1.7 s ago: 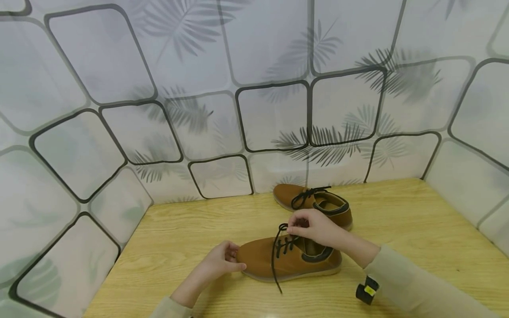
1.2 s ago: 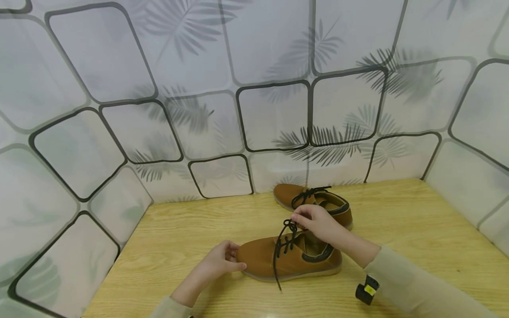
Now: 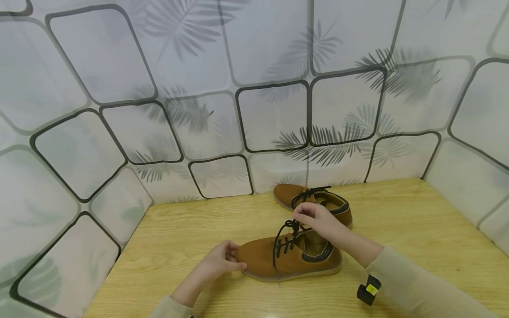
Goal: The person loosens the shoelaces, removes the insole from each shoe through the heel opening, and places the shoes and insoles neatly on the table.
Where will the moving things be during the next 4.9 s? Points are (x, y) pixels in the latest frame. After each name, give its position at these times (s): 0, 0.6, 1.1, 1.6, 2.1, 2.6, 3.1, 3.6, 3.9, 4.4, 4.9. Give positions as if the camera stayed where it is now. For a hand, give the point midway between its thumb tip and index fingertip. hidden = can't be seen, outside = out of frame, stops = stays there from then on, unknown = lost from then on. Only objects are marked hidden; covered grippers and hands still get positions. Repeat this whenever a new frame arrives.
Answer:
right hand: (292, 217) (288, 230) (289, 229) (294, 217) (290, 226) (289, 232) (293, 219) (298, 210) (296, 217) (292, 229) (293, 226)

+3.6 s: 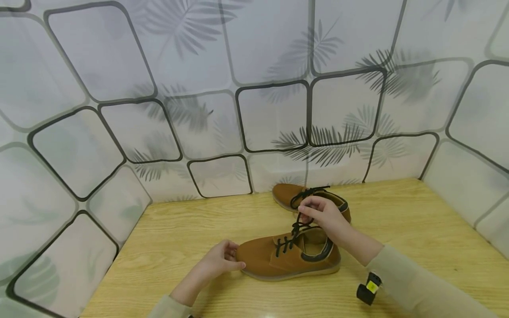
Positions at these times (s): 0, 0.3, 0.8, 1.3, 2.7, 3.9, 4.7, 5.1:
right hand: (298, 210) (295, 217) (291, 229) (292, 226) (291, 228) (297, 214) (294, 221) (297, 214)

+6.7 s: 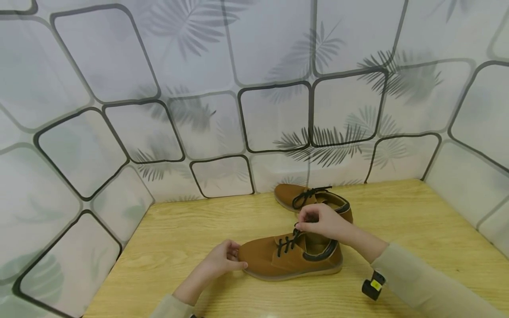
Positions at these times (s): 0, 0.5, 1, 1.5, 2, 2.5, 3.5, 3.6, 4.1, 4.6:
black shoelace: (293, 238) (295, 235) (297, 232) (298, 229) (298, 230) (297, 231) (295, 236) stops
right hand: (298, 227) (301, 219) (304, 211) (310, 203) (311, 200) (306, 206) (306, 209) (306, 208) (307, 211) (308, 228)

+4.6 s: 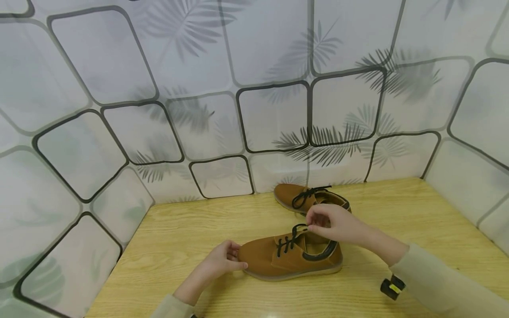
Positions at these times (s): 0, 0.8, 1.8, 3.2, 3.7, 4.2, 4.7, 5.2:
right hand: (307, 227) (312, 239) (314, 250) (310, 247) (313, 248) (311, 245) (306, 236) (305, 234)

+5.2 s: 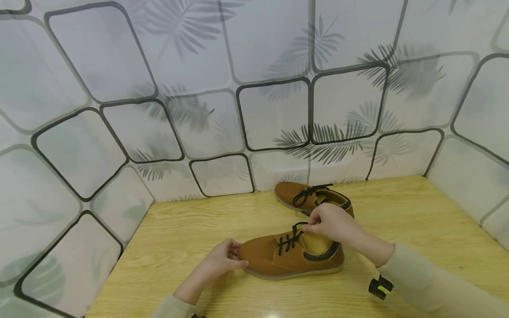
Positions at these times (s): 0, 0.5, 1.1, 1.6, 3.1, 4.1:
right hand: (306, 233) (311, 231) (318, 234) (320, 239) (332, 242) (341, 232)

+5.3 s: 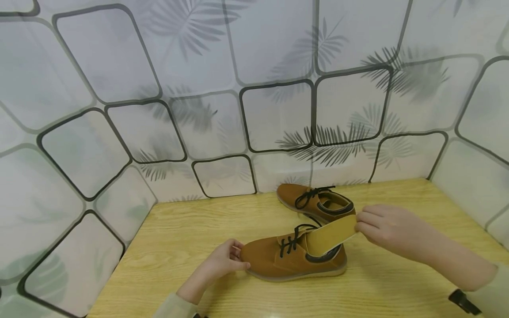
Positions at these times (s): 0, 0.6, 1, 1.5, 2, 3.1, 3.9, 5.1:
tan insole: (332, 235) (336, 233) (340, 231) (344, 228) (349, 226) (361, 223) (380, 212) hidden
right hand: (358, 228) (368, 224) (374, 223) (381, 218) (393, 217) (410, 213) (439, 197) unknown

